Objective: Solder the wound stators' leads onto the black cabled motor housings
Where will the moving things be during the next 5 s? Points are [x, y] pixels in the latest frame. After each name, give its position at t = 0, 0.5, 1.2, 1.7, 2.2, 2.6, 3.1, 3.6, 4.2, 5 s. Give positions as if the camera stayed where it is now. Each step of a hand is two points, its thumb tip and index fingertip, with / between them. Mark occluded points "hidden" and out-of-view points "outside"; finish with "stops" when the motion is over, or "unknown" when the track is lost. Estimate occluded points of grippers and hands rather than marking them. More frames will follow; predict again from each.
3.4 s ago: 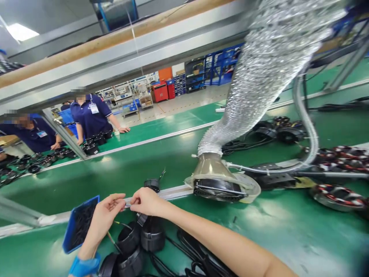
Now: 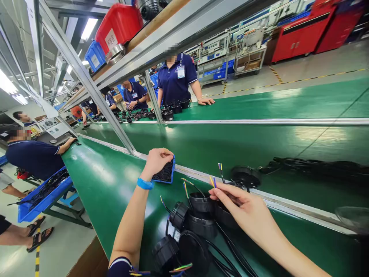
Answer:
black cabled motor housing: [227, 215] [229, 216] [229, 219] [229, 220] [229, 219] [229, 220] [230, 220] [230, 220] [232, 222] [235, 222]
left hand: [174, 158]/[175, 157] [203, 177]/[203, 175] [204, 178]/[204, 177] [204, 180]/[205, 179] [208, 180]/[207, 179] [207, 178]/[205, 177] [211, 180]/[208, 180] [209, 182]/[208, 182] [211, 188]/[213, 191] [216, 182]/[225, 185]
right hand: [214, 190]/[209, 186] [215, 190]/[208, 192] [214, 192]/[207, 194] [214, 192]/[207, 195] [215, 191]/[208, 195] [216, 192]/[207, 195] [215, 191]/[208, 196] [215, 191]/[208, 197] [216, 193]/[210, 201] [218, 196]/[213, 176]

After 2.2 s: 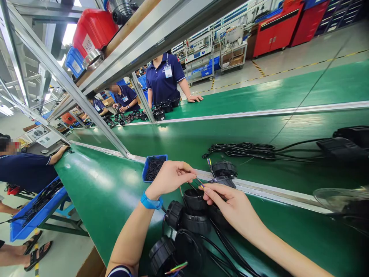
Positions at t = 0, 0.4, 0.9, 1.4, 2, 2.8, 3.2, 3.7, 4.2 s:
black cabled motor housing: [219, 214] [218, 214] [219, 214] [219, 215] [222, 216] [225, 216] [226, 216] [233, 209] [231, 205]
left hand: [197, 177]/[197, 176] [196, 175]/[195, 174] [199, 177]/[198, 177] [198, 179]/[198, 179] [200, 184]/[203, 187] [204, 179]/[214, 181] [215, 188]/[223, 193] [160, 167]/[161, 168] [164, 174]/[162, 171]
right hand: [203, 188]/[199, 192] [204, 188]/[198, 192] [203, 188]/[198, 192] [203, 188]/[199, 193] [205, 190]/[201, 198] [208, 192]/[203, 173] [209, 195]/[203, 173] [223, 184]/[221, 160] [224, 181]/[219, 159]

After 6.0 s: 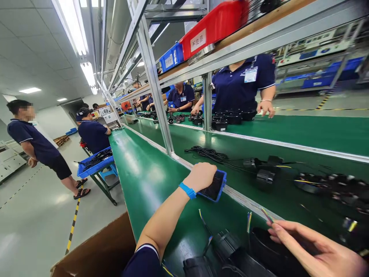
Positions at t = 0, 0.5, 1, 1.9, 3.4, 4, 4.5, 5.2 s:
black cabled motor housing: hidden [286, 252] [292, 253] [294, 255] [296, 256] [296, 258] stops
left hand: [210, 173]/[212, 176] [271, 198]/[273, 187] [278, 203]/[277, 189] [292, 219]/[283, 204] [280, 203]/[278, 192] [284, 200]/[274, 190] [290, 203]/[278, 193] [297, 205]/[281, 196]

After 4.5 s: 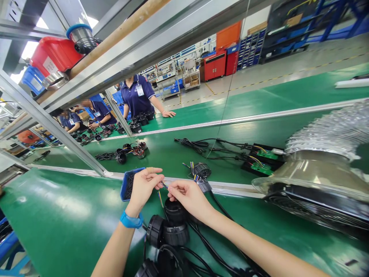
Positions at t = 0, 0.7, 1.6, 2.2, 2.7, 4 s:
black cabled motor housing: [175, 210] [173, 212] [172, 211] [177, 210] [185, 199] [179, 200]
left hand: [165, 176]/[162, 171] [166, 176]/[164, 172] [167, 184]/[168, 180] [173, 189]/[172, 178] [144, 174]/[144, 174] [139, 181]/[139, 180]
right hand: [166, 188]/[167, 194] [164, 189]/[165, 193] [168, 195]/[164, 187] [173, 196]/[166, 182] [184, 184]/[178, 170] [172, 205]/[179, 198]

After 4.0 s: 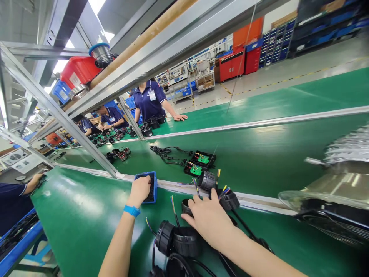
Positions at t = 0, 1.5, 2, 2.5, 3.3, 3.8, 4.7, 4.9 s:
black cabled motor housing: [208, 181] [207, 183] [220, 184] [216, 182] [207, 180] stops
left hand: [149, 184]/[149, 183] [149, 184]/[149, 183] [149, 183]/[149, 184] [147, 184]/[150, 184] [147, 180]/[146, 182] [145, 178]/[146, 179] [167, 195]/[166, 195] [167, 195]/[166, 196]
right hand: [184, 212]/[191, 206] [198, 171]/[199, 175] [220, 170]/[217, 168] unknown

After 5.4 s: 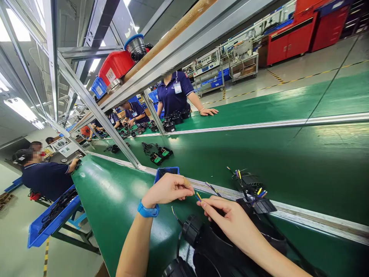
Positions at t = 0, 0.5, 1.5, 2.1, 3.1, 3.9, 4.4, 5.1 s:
left hand: [196, 194]/[194, 196] [193, 196]/[192, 200] [206, 186]/[200, 183] [206, 187]/[201, 185] [208, 188]/[201, 185] [208, 188]/[196, 186] [208, 192]/[197, 189] [207, 206]/[200, 201]

